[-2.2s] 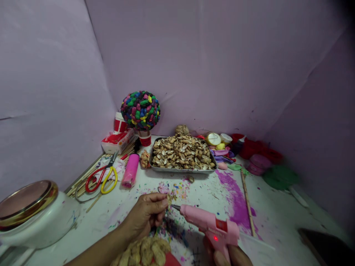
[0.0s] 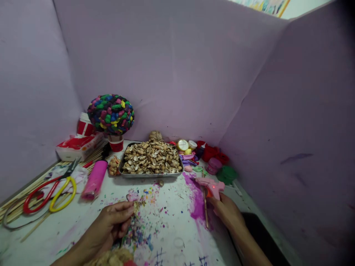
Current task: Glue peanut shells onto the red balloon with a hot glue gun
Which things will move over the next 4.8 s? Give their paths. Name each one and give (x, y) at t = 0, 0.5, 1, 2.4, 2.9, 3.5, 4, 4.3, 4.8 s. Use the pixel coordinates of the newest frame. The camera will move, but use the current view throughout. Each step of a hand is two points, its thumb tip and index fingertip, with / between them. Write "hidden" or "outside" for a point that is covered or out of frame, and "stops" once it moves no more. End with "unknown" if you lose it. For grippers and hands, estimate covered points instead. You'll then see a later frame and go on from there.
pink hot glue gun: (211, 185) (206, 196) stops
red balloon partly covered with peanut shells: (115, 260) outside outside (120, 249) (140, 230) (116, 250) (121, 246) (123, 239) (129, 231)
peanut shell: (136, 205) (133, 208) (131, 205) (108, 235) (106, 222) (111, 238) (108, 222) (111, 210) (123, 228)
left hand: (137, 208)/(134, 210) (134, 210)/(133, 212) (132, 207)/(131, 207) (94, 252)/(114, 244) (99, 227)/(108, 228) (101, 237)/(107, 248) (100, 221)/(109, 224) (110, 212)/(114, 213) (121, 229)/(124, 228)
right hand: (208, 194)/(209, 199) (140, 262)/(129, 259) outside (162, 236)/(170, 200) (178, 206)/(172, 193) (173, 220)/(169, 196) (173, 211)/(164, 195) (170, 204)/(167, 190) (167, 179)/(163, 174)

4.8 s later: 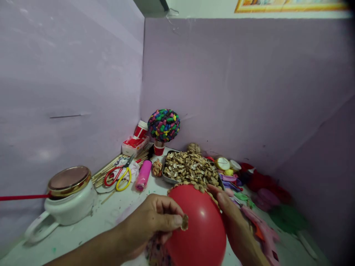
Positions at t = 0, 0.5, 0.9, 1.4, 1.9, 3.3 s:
red balloon partly covered with peanut shells: (195, 226) (198, 241) (186, 239) stops
peanut shell: (184, 222) (185, 219) (179, 206) (185, 215) (195, 220) (180, 217)
left hand: (185, 222)/(183, 223) (185, 216)/(182, 219) (180, 203)/(174, 211) (186, 212)/(179, 221) (191, 215)/(183, 223) (185, 217)/(180, 220)
right hand: (216, 194)/(208, 188) (217, 213)/(218, 216) (219, 203)/(219, 200) (187, 220)/(182, 209) (197, 217)/(193, 220) (202, 206)/(195, 199)

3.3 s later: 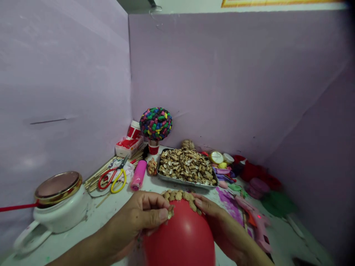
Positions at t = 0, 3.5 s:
red balloon partly covered with peanut shells: (180, 234) (168, 243)
peanut shell: (170, 213) (162, 230)
left hand: (174, 213)/(171, 216) (158, 237)/(155, 250)

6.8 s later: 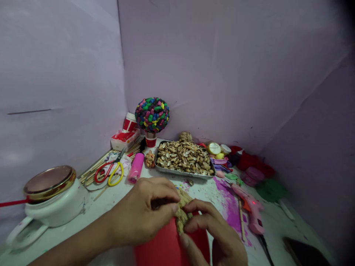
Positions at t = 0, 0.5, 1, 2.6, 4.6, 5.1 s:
red balloon partly covered with peanut shells: (172, 236) (173, 237) (176, 238) (181, 226) (182, 224) (138, 233)
left hand: (175, 203)/(188, 208) (169, 215)/(186, 220) (170, 214)/(188, 220) (188, 242)/(185, 219) (173, 240)/(179, 256) (174, 190)/(170, 196)
right hand: (186, 231)/(187, 236) (183, 235)/(185, 237) (190, 231)/(189, 235) (185, 233)/(185, 227) (185, 204)/(185, 217) unknown

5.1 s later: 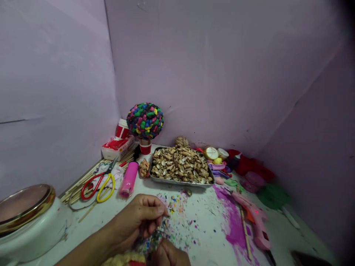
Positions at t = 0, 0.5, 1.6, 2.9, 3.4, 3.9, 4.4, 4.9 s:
left hand: (168, 208)/(165, 215) (167, 209)/(164, 215) (159, 225)/(161, 230) (162, 217)/(166, 215) (165, 213)/(169, 222) (163, 217)/(171, 222) (160, 220)/(171, 220) (161, 220)/(170, 219)

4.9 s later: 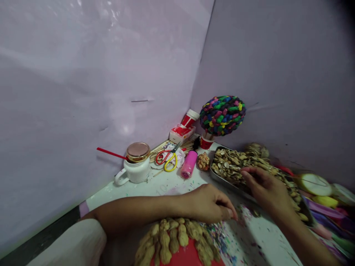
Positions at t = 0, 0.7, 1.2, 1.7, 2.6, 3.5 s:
pink hot glue gun: outside outside outside outside (347, 245) (283, 214)
peanut shell: (240, 171) (241, 207) (241, 205) (240, 205) (245, 218) (241, 211)
left hand: (228, 215)/(238, 221) (247, 204)/(237, 209) (247, 207)/(232, 211) (246, 206)/(229, 210) (246, 218)/(237, 224) (251, 213)/(234, 206)
right hand: (241, 172)/(240, 172) (248, 205)/(244, 207) (262, 213)/(247, 207) outside (297, 247)/(296, 243) (243, 205)/(245, 215)

